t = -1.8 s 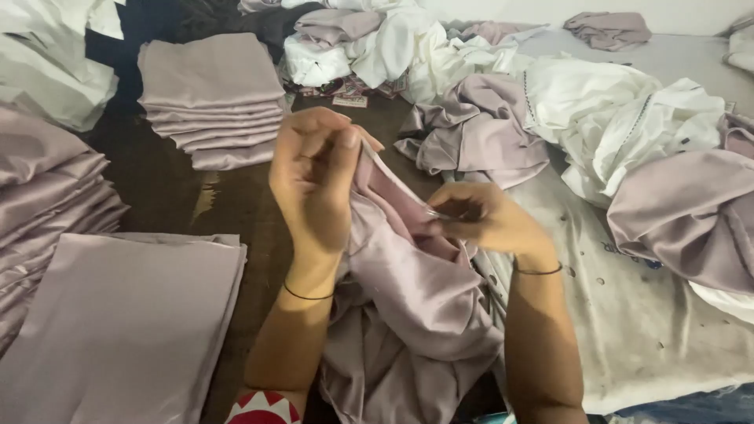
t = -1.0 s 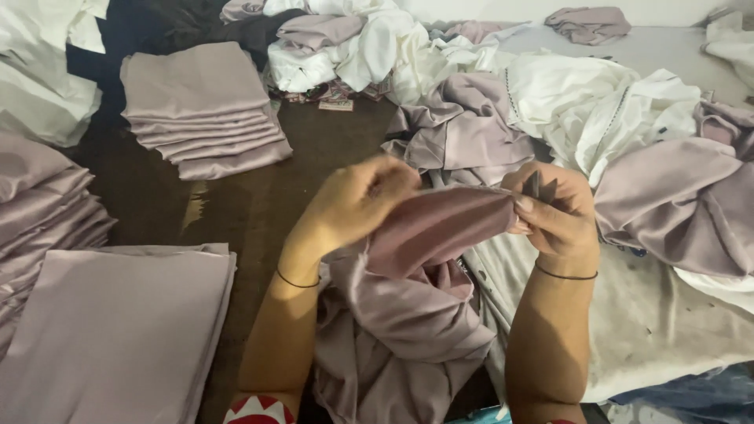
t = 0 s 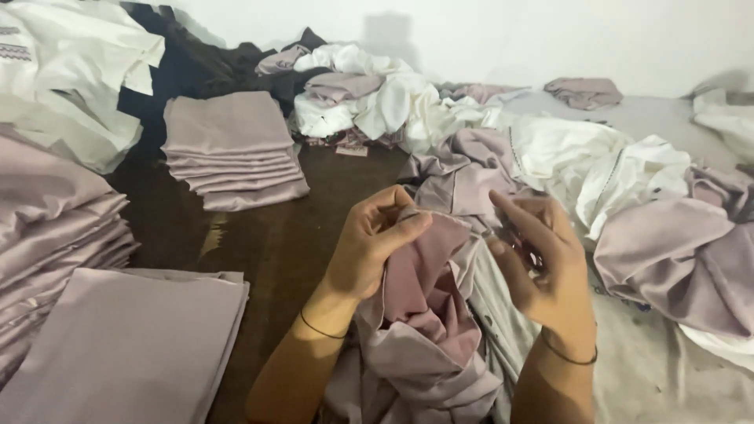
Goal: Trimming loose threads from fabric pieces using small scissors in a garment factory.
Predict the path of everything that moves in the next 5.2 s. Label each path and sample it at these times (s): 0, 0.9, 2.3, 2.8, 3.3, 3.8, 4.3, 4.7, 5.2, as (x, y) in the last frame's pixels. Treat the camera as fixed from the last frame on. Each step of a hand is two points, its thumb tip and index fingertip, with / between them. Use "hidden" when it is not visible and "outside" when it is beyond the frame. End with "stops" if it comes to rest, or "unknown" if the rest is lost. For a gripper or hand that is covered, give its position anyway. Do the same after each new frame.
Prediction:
mauve satin garment: (424, 324) (436, 327) (436, 335) (440, 346) (432, 345) (434, 348) (429, 345) (425, 342) (391, 352)
small thread snips: (521, 245) (508, 252) (504, 258) (501, 265) (491, 264) (490, 264) (487, 265) (492, 243) (500, 251)
left hand: (432, 218)/(415, 227) (438, 225)/(413, 239) (450, 242)/(461, 222) (450, 258)/(467, 229) (448, 258)/(462, 232) (451, 262)/(466, 231) (439, 253)/(461, 230) (439, 254)/(444, 222) (415, 253)/(427, 247)
right hand: (491, 239)/(495, 195) (484, 254)/(501, 236) (481, 259)/(498, 242) (479, 269)/(496, 249) (480, 266)/(493, 257) (479, 271)/(491, 258) (474, 271)/(492, 253) (445, 279)/(478, 221) (461, 259)/(471, 265)

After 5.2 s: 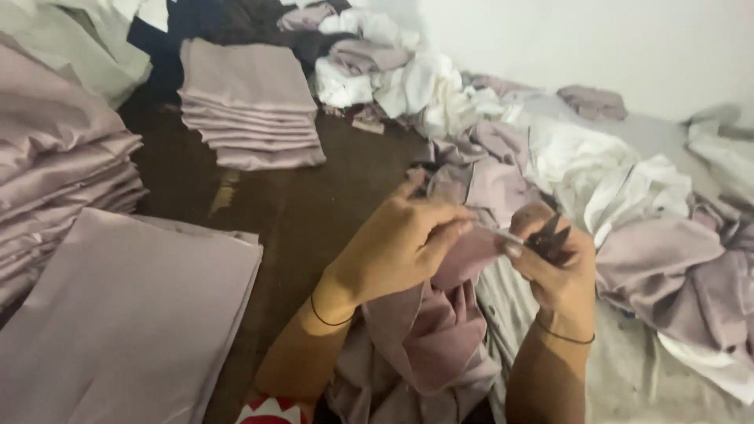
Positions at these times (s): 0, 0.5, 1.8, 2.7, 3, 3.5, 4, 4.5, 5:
mauve satin garment: (430, 324) (441, 295) (479, 298) (485, 297) (481, 291) (464, 291) (438, 282) (454, 292) (449, 291)
small thread snips: (547, 239) (538, 231) (521, 235) (534, 242) (524, 229) (509, 237) (506, 219) (590, 215) (620, 213)
left hand: (472, 231)/(479, 227) (471, 201)/(481, 209) (495, 217)/(502, 221) (492, 218)/(504, 222) (493, 210)/(500, 218) (470, 189)/(485, 203) (372, 139)/(385, 152) (332, 178)/(336, 198) (443, 255)/(424, 215)
right hand: (505, 243)/(514, 250) (504, 238)/(511, 233) (509, 240)/(528, 221) (509, 247)/(531, 226) (511, 235)/(526, 218) (465, 256)/(472, 212) (484, 229)/(485, 232) (552, 208)/(575, 231) (586, 201)/(589, 184)

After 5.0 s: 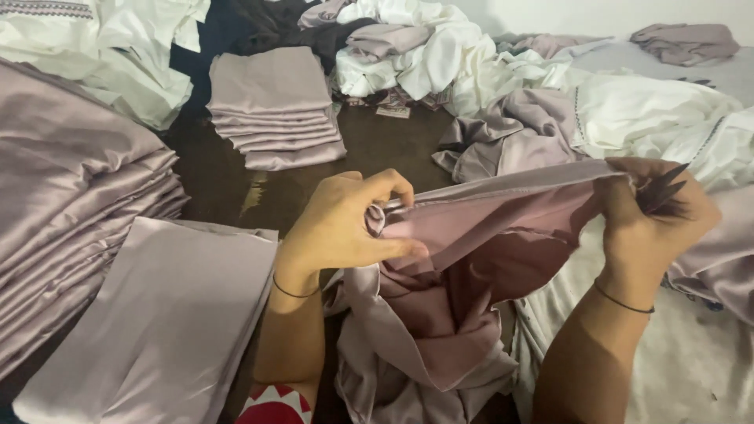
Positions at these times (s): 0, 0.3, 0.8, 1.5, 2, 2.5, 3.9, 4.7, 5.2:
mauve satin garment: (442, 289) (440, 293) (434, 297) (428, 311) (429, 316) (427, 317) (429, 327) (432, 318) (440, 302)
small thread snips: (660, 192) (647, 185) (578, 185) (516, 244) (512, 246) (511, 248) (519, 256) (561, 242) (561, 214)
left hand: (425, 252)/(402, 211) (404, 213)/(394, 207) (415, 195)/(384, 207) (424, 207)/(390, 223) (433, 232)/(400, 245) (439, 239)/(403, 252) (460, 245)/(455, 240) (441, 212)/(450, 219) (439, 179)/(428, 207)
right hand: (615, 180)/(618, 159) (600, 168)/(608, 161) (543, 193)/(557, 151) (489, 251)/(500, 215) (486, 257)/(498, 218) (480, 254)/(500, 224) (517, 266)/(541, 251) (514, 235)/(522, 240) (539, 216)/(544, 173)

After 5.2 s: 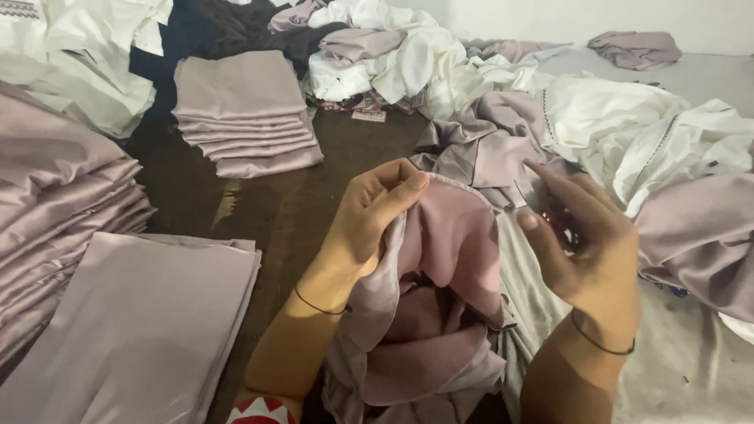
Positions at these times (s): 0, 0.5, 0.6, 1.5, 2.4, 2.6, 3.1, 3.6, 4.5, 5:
mauve satin garment: (430, 304) (432, 309) (433, 308) (436, 312) (436, 318) (435, 316) (407, 285) (420, 290) (440, 298) (428, 308)
small thread snips: (544, 210) (514, 233) (513, 233) (509, 225) (507, 229) (525, 234) (506, 199) (601, 179) (569, 193) (532, 219)
left hand: (424, 178)/(414, 207) (419, 193)/(410, 220) (418, 195)/(408, 222) (422, 203)/(415, 225) (435, 218)/(431, 239) (428, 210)/(419, 237) (296, 150)/(315, 166) (205, 145)/(238, 170) (431, 175)/(398, 125) (449, 192)/(457, 198)
right hand: (523, 212)/(526, 169) (495, 239)/(517, 209) (497, 238)/(520, 211) (510, 232)/(522, 218) (502, 232)/(512, 215) (509, 242)/(524, 207) (477, 210)/(481, 199) (568, 185)/(580, 176) (532, 196)/(541, 192) (478, 232)/(483, 200)

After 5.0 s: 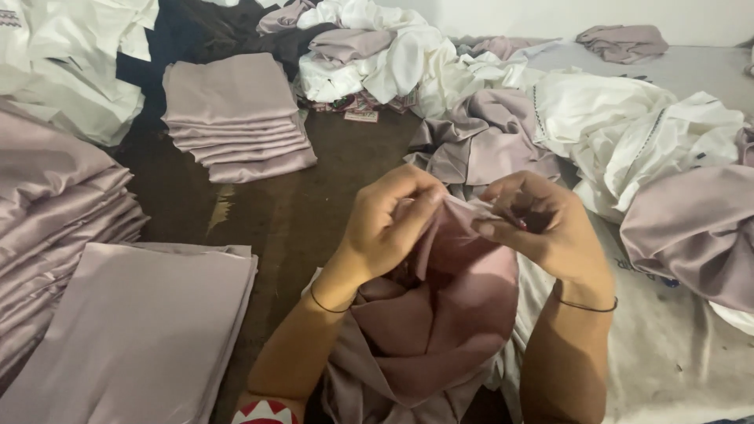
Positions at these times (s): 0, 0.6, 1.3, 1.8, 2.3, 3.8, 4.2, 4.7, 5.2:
mauve satin garment: (424, 309) (423, 302) (424, 303) (404, 294) (408, 291) (418, 297) (417, 292) stops
small thread snips: (524, 218) (541, 211) (571, 208) (524, 210) (568, 195) (501, 198) (510, 218) (499, 216) (502, 218)
left hand: (441, 193)/(449, 199) (385, 175)/(383, 184) (398, 181)/(367, 210) (329, 147)/(326, 166) (312, 133)/(299, 150) (396, 183)/(404, 191) (395, 181)/(400, 184) (409, 187)/(412, 197) (409, 188)/(415, 194)
right hand: (471, 232)/(476, 200) (523, 219)/(515, 226) (537, 209)/(545, 224) (494, 217)/(496, 201) (542, 204)/(547, 218) (473, 209)/(474, 202) (489, 230)/(502, 191) (479, 215)/(499, 192) (480, 226)/(502, 192)

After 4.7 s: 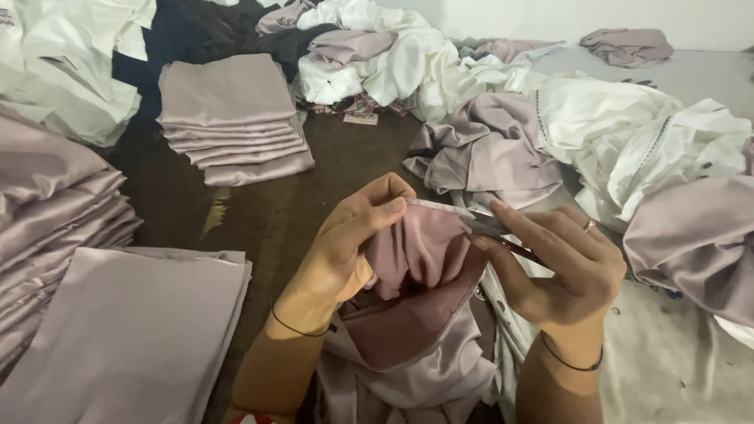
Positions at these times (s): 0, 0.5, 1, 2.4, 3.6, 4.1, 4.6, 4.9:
mauve satin garment: (412, 312) (415, 310) (417, 316) (412, 318) (410, 318) (411, 325) (409, 319) (399, 300)
small thread snips: (497, 233) (500, 235) (491, 230) (497, 235) (491, 241) (492, 246) (531, 247) (472, 237)
left hand: (403, 202)/(407, 211) (403, 202)/(410, 207) (420, 217)/(421, 224) (429, 212)/(428, 218) (429, 219)/(430, 222) (439, 233)/(440, 237) (431, 215)/(433, 218) (371, 176)/(368, 170)
right hand: (476, 231)/(497, 208) (477, 242)/(501, 208) (482, 235)/(496, 209) (487, 236)/(504, 208) (486, 247)/(501, 228) (490, 251)/(504, 231) (477, 270)/(511, 216) (443, 245)/(460, 219)

